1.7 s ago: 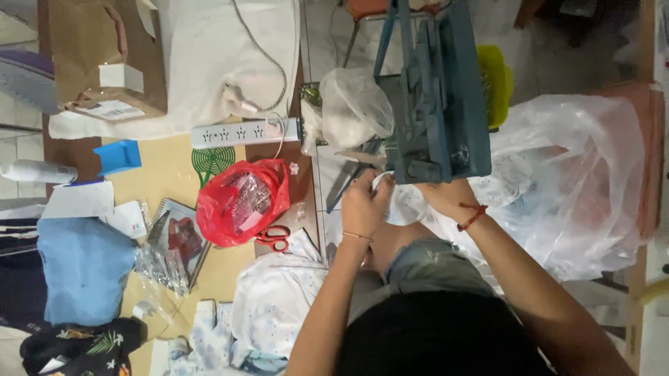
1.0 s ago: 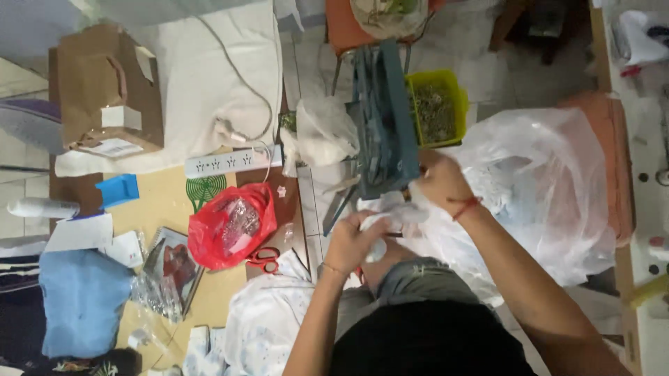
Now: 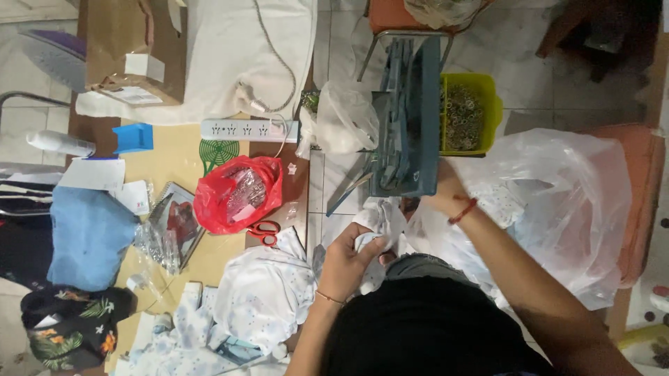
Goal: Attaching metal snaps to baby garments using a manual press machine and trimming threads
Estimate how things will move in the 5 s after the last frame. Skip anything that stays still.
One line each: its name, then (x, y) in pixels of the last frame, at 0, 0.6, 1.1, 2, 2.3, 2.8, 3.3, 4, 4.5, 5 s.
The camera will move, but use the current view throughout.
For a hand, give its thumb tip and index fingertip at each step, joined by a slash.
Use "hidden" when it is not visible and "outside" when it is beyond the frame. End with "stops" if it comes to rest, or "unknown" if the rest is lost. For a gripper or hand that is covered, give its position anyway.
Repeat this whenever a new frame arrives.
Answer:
white baby garment with blue print: (376, 230) (384, 225) (391, 232) (387, 234) (386, 234) (381, 234) (373, 241) (373, 241) (368, 243) (384, 257)
left hand: (382, 243)/(375, 242) (390, 240)/(382, 239) (399, 242)/(390, 241) (394, 244)/(387, 242) (396, 245)/(387, 243) (393, 244)/(384, 241) (390, 245)/(380, 243) (384, 247)/(377, 244) (337, 241)/(333, 241) (335, 247)/(341, 240)
right hand: (422, 147)/(419, 148) (443, 146)/(443, 138) (466, 130)/(470, 129) (467, 123)/(465, 119) (469, 127)/(467, 118) (433, 153)/(430, 147) (391, 175)/(395, 161) (393, 238)/(385, 229) (423, 251)/(418, 239) (452, 274)/(430, 261)

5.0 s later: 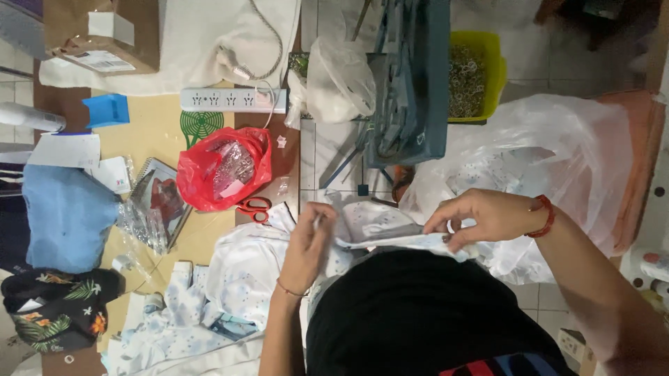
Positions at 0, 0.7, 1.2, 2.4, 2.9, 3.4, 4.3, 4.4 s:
white baby garment with blue print: (382, 232) (392, 238) (395, 226) (364, 171) (366, 177) (392, 205) (400, 255) (401, 255)
left hand: (330, 223)/(336, 216) (367, 244)/(369, 239) (386, 215)/(383, 216) (367, 159)/(364, 159) (365, 161)/(362, 160) (384, 200)/(376, 196) (416, 264)/(406, 262) (416, 264)/(406, 261)
right hand: (451, 248)/(429, 235) (434, 237)/(422, 228) (398, 217)/(400, 216) (379, 171)/(384, 164) (372, 157)/(383, 155) (399, 187)/(402, 191) (438, 67)/(434, 66) (431, 78)/(438, 86)

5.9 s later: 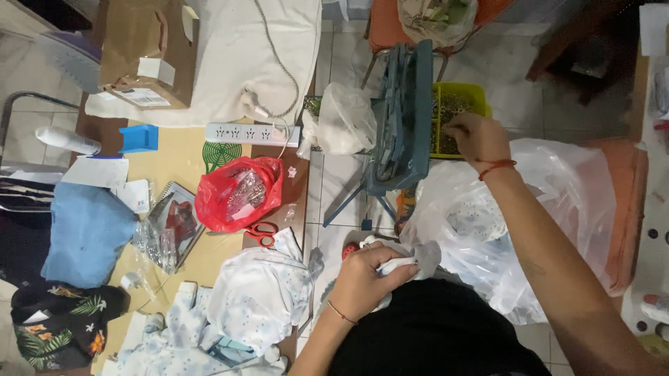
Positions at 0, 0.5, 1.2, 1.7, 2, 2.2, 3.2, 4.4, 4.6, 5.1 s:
white baby garment with blue print: (408, 261) (410, 262) (407, 262) (409, 259) (409, 257) (410, 257) (401, 258) (395, 275) (346, 272) (341, 283)
left hand: (413, 268)/(408, 265) (417, 270)/(412, 264) (414, 269)/(409, 266) (416, 267)/(412, 262) (415, 264)/(410, 259) (416, 263)/(411, 258) (416, 266)/(411, 258) (354, 296)/(355, 268) (325, 283)/(321, 261) (324, 306)/(316, 288)
right hand: (451, 129)/(450, 128) (457, 133)/(457, 131) (455, 142)/(452, 140) (454, 141)/(454, 137) (457, 139)/(456, 134) (458, 137)/(454, 137) (394, 174)/(395, 165) (483, 334)/(486, 333) (366, 287)/(375, 284) (356, 296)/(349, 291)

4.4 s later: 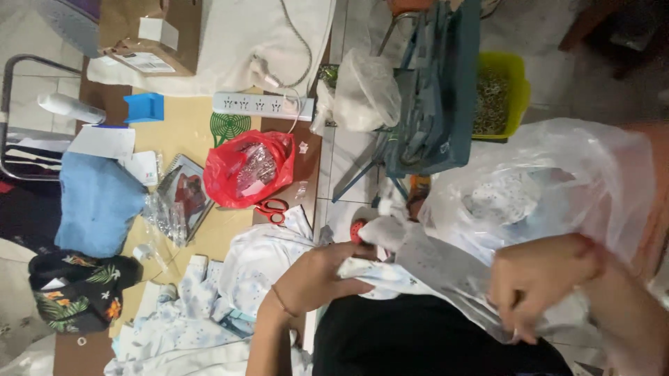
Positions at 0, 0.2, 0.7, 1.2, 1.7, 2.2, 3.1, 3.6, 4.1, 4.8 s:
white baby garment with blue print: (413, 266) (361, 262) (356, 274) (355, 272) (360, 272) (358, 273) (404, 225) (402, 197) (400, 187) (400, 187)
left hand: (368, 286)/(370, 256) (338, 273)/(335, 249) (337, 297)/(330, 278) (318, 297)/(335, 298) (331, 306)/(333, 283) (335, 312)/(343, 287) (394, 215)/(395, 210) (389, 171)/(385, 175) (386, 167)/(381, 171) (386, 168)/(381, 171)
right hand: (507, 335)/(509, 332) (383, 279)/(392, 276) (371, 287)/(364, 282) (365, 293)/(370, 289) (355, 287)/(345, 280) (356, 284)/(355, 280) (410, 209)/(405, 210) (400, 168)/(410, 155) (397, 168)/(411, 157) (405, 169)/(422, 158)

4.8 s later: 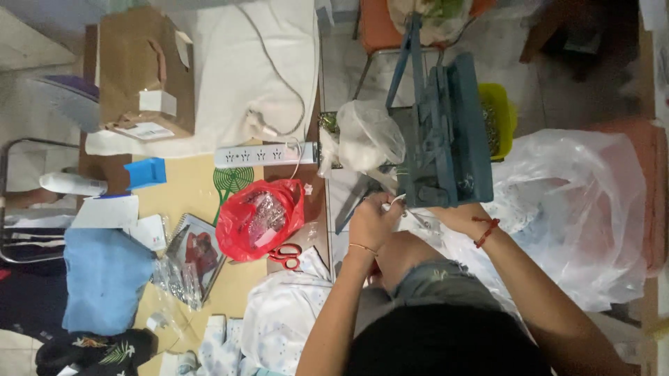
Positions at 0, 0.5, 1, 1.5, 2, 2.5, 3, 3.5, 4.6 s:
white baby garment with blue print: (416, 219) (425, 266) (438, 258) (450, 258) (452, 251) (455, 251) (428, 259) (431, 249) (433, 248)
left hand: (401, 205)/(396, 207) (430, 268)/(426, 248) (443, 269)/(441, 270) (456, 265)/(448, 264) (460, 264)/(442, 253) (451, 274)/(442, 269) (428, 275)/(420, 269) (430, 270)/(423, 265) (436, 269)/(426, 264)
right hand: (417, 202)/(429, 188) (433, 249)/(429, 240) (454, 264)/(441, 263) (459, 265)/(449, 257) (460, 252)/(456, 257) (456, 101)/(453, 107) (438, 161)/(438, 172) (430, 202)/(421, 196) (490, 140)/(484, 141)

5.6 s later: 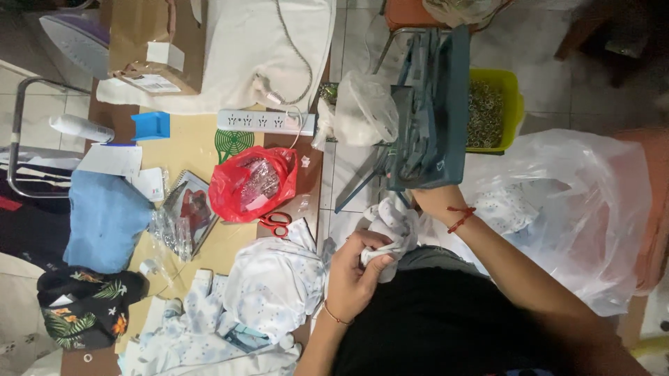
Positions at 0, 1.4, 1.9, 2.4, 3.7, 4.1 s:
white baby garment with blue print: (389, 234) (402, 290) (437, 284) (435, 286) (378, 224) (372, 200)
left hand: (390, 254)/(384, 249) (366, 334)/(383, 336) (491, 284)/(496, 276) (498, 261)/(498, 251) (393, 177)/(390, 182) (390, 178)/(387, 183)
right hand: (415, 168)/(415, 163) (499, 244)/(486, 266) (560, 260)/(542, 276) (549, 263)/(539, 271) (407, 173)/(417, 161) (410, 170)/(416, 156)

